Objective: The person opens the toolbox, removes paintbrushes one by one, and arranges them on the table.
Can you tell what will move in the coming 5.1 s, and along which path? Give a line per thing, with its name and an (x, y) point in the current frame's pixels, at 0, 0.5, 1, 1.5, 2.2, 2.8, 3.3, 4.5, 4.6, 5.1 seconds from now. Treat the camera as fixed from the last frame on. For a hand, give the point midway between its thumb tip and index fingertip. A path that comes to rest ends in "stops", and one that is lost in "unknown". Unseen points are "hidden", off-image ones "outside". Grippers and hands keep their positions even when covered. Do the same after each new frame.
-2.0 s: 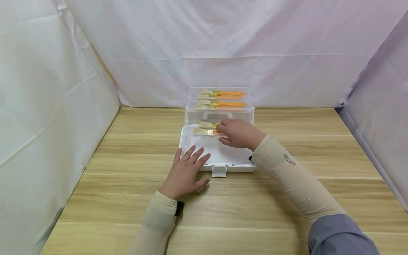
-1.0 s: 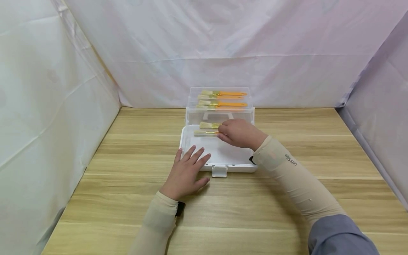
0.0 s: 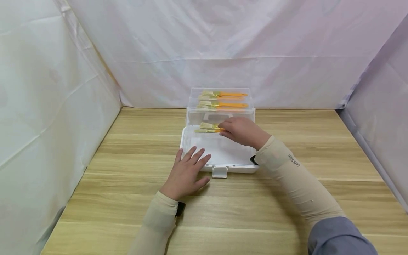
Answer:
orange-handled paintbrush: (219, 130) (220, 127) (225, 122) (232, 116) (234, 117) (246, 118) (266, 111) (281, 112) stops
left hand: (209, 168) (210, 168) (209, 168) (210, 169) (209, 168) (210, 168) (210, 167) (207, 159) (208, 158) (208, 162)
right hand: (221, 134) (223, 131) (229, 125) (235, 122) (240, 121) (254, 119) (275, 112) (289, 113) (289, 113) (288, 116)

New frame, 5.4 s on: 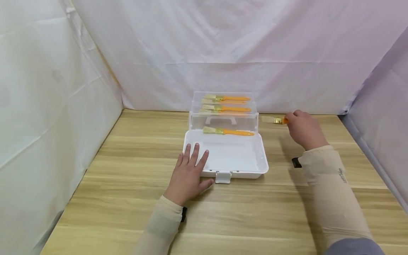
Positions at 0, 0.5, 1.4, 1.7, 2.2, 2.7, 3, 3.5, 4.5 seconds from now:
orange-handled paintbrush: (284, 120) (280, 124) (276, 125) (275, 128) (275, 127) (280, 128) stops
right hand: (290, 122) (285, 125) (281, 125) (280, 128) (279, 124) (281, 116) (268, 116) (244, 123) (228, 133)

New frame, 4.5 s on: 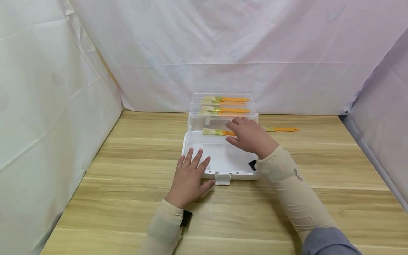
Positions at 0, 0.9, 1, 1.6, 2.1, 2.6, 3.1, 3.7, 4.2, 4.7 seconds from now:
right hand: (227, 134) (228, 142) (229, 142) (228, 144) (227, 146) (227, 145) (229, 146) (230, 145) (230, 142) (231, 141)

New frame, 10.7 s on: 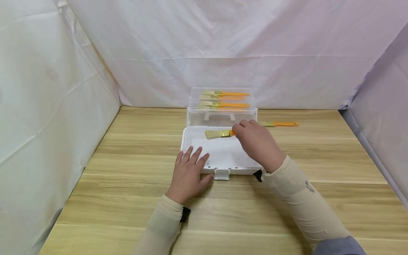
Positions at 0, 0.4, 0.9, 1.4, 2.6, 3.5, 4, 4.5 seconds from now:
orange-handled paintbrush: (231, 132) (245, 133) (265, 130) (287, 125) (281, 135) (285, 135) stops
right hand: (238, 137) (252, 136) (271, 133) (294, 127) (284, 135) (263, 111) (234, 112) unknown

